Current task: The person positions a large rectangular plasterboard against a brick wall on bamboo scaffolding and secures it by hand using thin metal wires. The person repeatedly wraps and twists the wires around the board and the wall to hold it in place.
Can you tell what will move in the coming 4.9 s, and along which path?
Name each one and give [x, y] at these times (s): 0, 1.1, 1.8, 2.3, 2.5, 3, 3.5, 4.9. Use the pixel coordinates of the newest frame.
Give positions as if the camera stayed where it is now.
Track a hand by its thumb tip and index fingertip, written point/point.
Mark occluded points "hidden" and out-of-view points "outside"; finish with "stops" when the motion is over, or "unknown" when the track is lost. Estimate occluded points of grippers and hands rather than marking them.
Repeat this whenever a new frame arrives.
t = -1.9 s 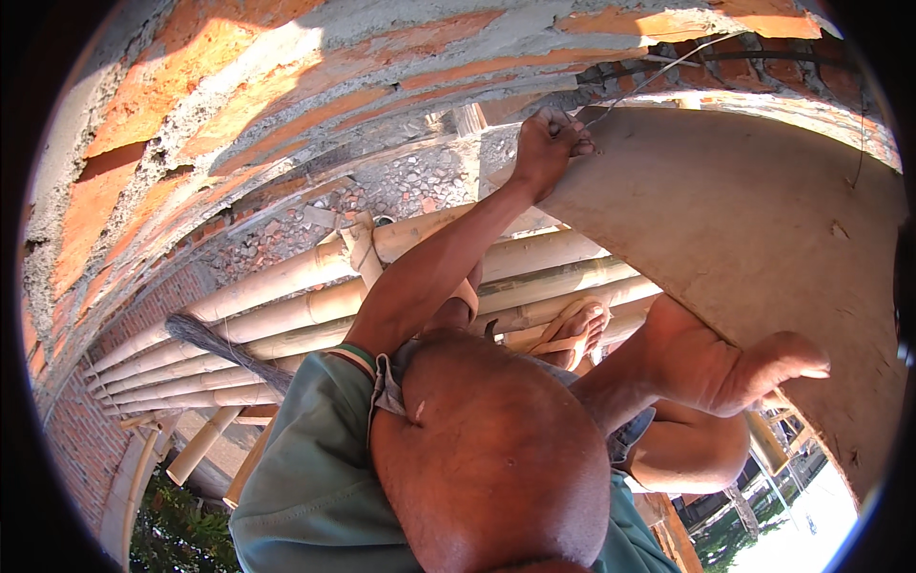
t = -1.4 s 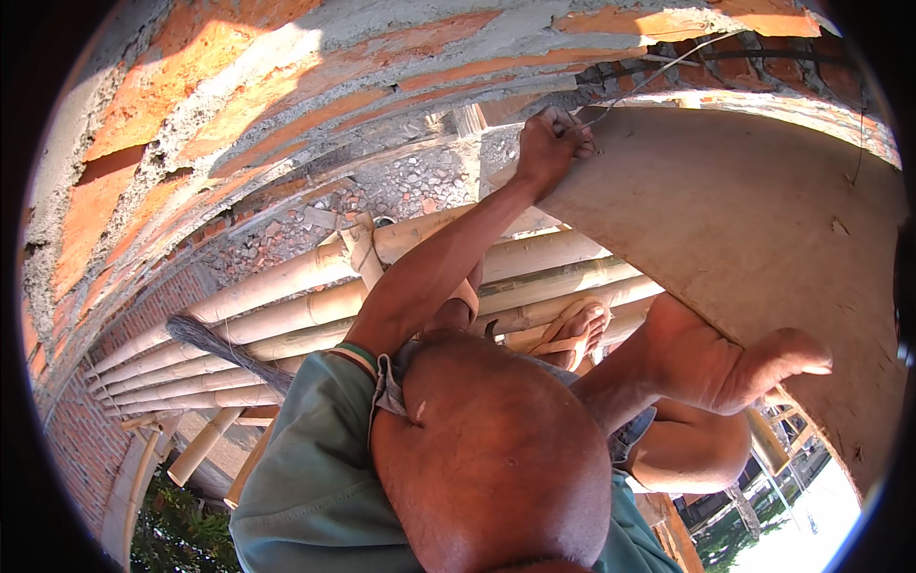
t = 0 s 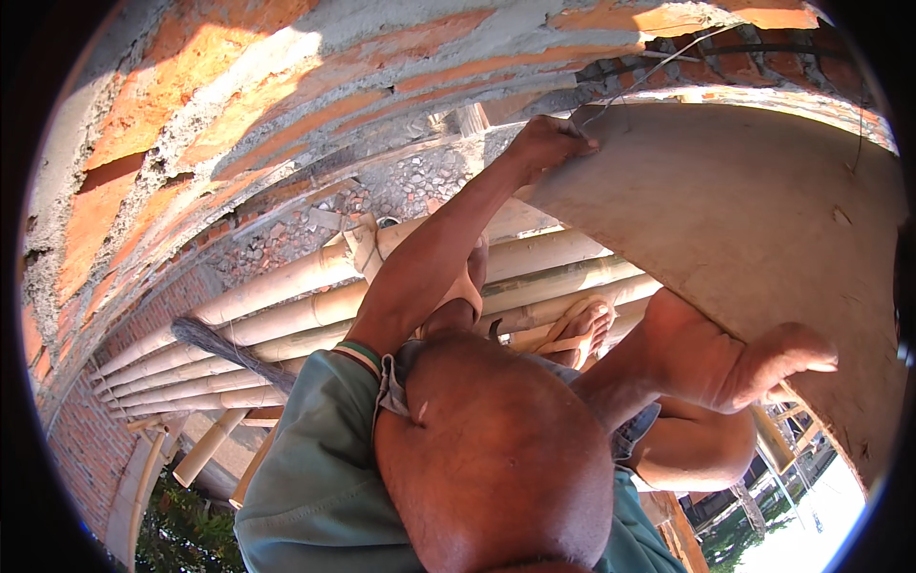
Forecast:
large rectangular plasterboard: [750, 235] [759, 203] [851, 278] [857, 308] [853, 309] [855, 309] [854, 309] [851, 300]
thin metal tie wire: [667, 60] [667, 60] [719, 91] [767, 115] [771, 122] [776, 121] [784, 122] [785, 133]
left hand: [594, 141]/[587, 147] [559, 120]/[560, 128] [725, 155]/[710, 154] [803, 133]/[797, 127] [815, 146]/[809, 136] [822, 150]/[814, 141] [829, 158]/[817, 153] [836, 190]/[813, 174]
right hand: [824, 357]/[835, 268] [860, 257]/[873, 234] [808, 274]/[827, 302] [782, 300]/[807, 318] [780, 305]/[804, 320] [775, 323]/[803, 329] [777, 335]/[802, 339] [678, 240]/[780, 310]

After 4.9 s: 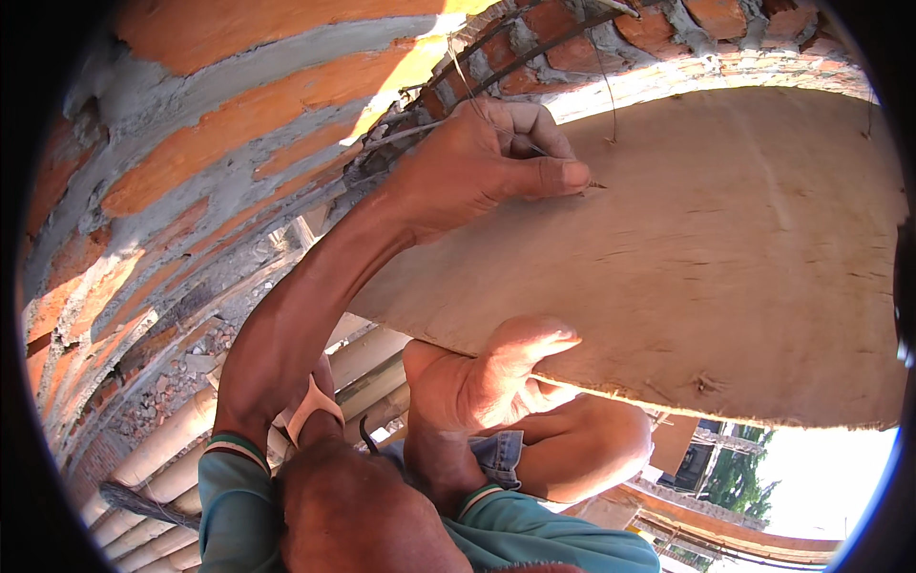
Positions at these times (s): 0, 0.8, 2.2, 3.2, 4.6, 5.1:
large rectangular plasterboard: [658, 251] [687, 250] hidden hidden hidden hidden
left hand: [585, 170]/[564, 169] [531, 85]/[559, 106] unknown
right hand: [457, 293]/[577, 304] [481, 297]/[581, 288] [533, 246]/[681, 222] [632, 305]/[755, 256] [637, 327]/[728, 276] [624, 325]/[724, 274]

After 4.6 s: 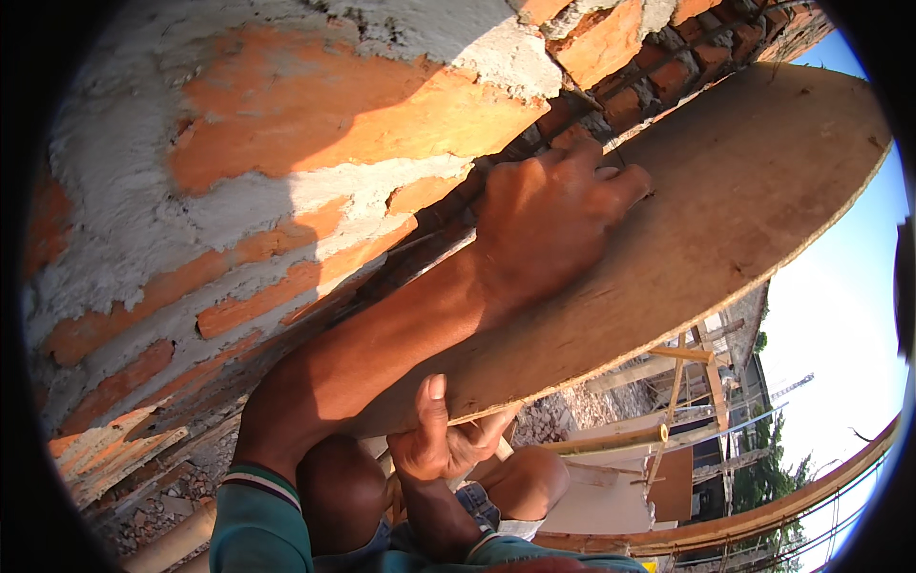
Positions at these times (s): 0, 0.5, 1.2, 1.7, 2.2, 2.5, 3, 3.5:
large rectangular plasterboard: [666, 251] [664, 251] [661, 251] [652, 241] [606, 215] [595, 208] [727, 153] [822, 151]
thin metal tie wire: [608, 129] [612, 139] [594, 106] [599, 111] [616, 138] [622, 119] [671, 116] [671, 116]
left hand: [605, 193]/[627, 185] [590, 197]/[620, 184] [607, 186]/[636, 182] [595, 181]/[610, 164] [589, 179]/[595, 160] [602, 186]/[630, 157] [709, 256]/[720, 178] [649, 260]/[718, 167]
right hand: [434, 379]/[487, 351] [433, 380]/[492, 350] [425, 379]/[485, 349] [404, 375]/[477, 344] [390, 373]/[481, 344] [396, 370]/[489, 339] [381, 388]/[474, 329] [826, 110]/[835, 131]

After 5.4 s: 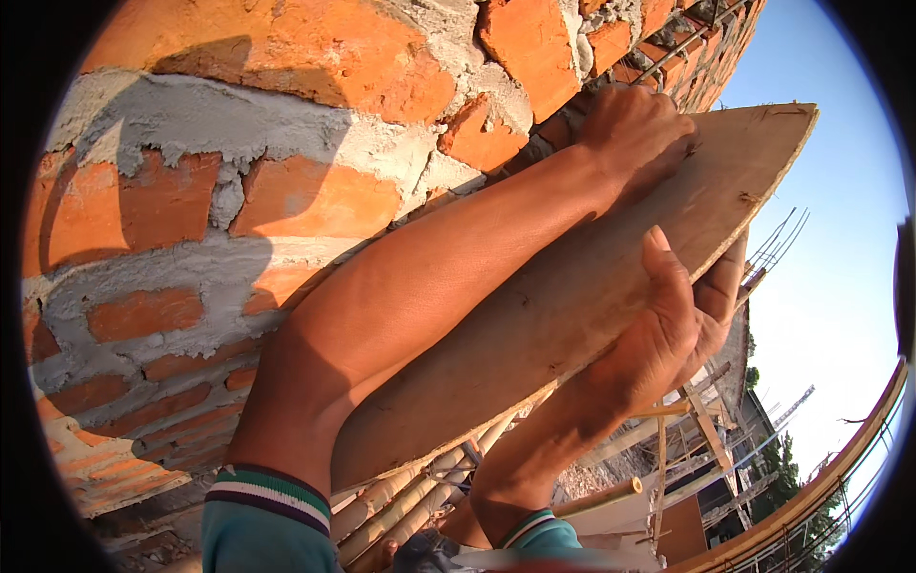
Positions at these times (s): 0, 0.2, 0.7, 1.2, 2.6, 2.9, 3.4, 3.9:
large rectangular plasterboard: [572, 294] [569, 289] [573, 286] [588, 281] [643, 273] [647, 276] [632, 265] [606, 271]
thin metal tie wire: [684, 132] [683, 138] [689, 122] [681, 130] [679, 77] [694, 72] [724, 165] [724, 165]
left hand: [667, 144]/[663, 137] [661, 141]/[661, 136] [670, 135]/[676, 133] [672, 116]/[672, 108] [763, 59]/[694, 45] [712, 108]/[712, 89] [757, 148]/[738, 118] [746, 74]/[696, 46]
right hand: [664, 236]/[723, 201] [658, 227]/[718, 192] [662, 227]/[721, 188] [656, 221]/[714, 178] [613, 226]/[721, 175] [617, 230]/[727, 182] [587, 204]/[711, 154] [557, 177]/[687, 125]

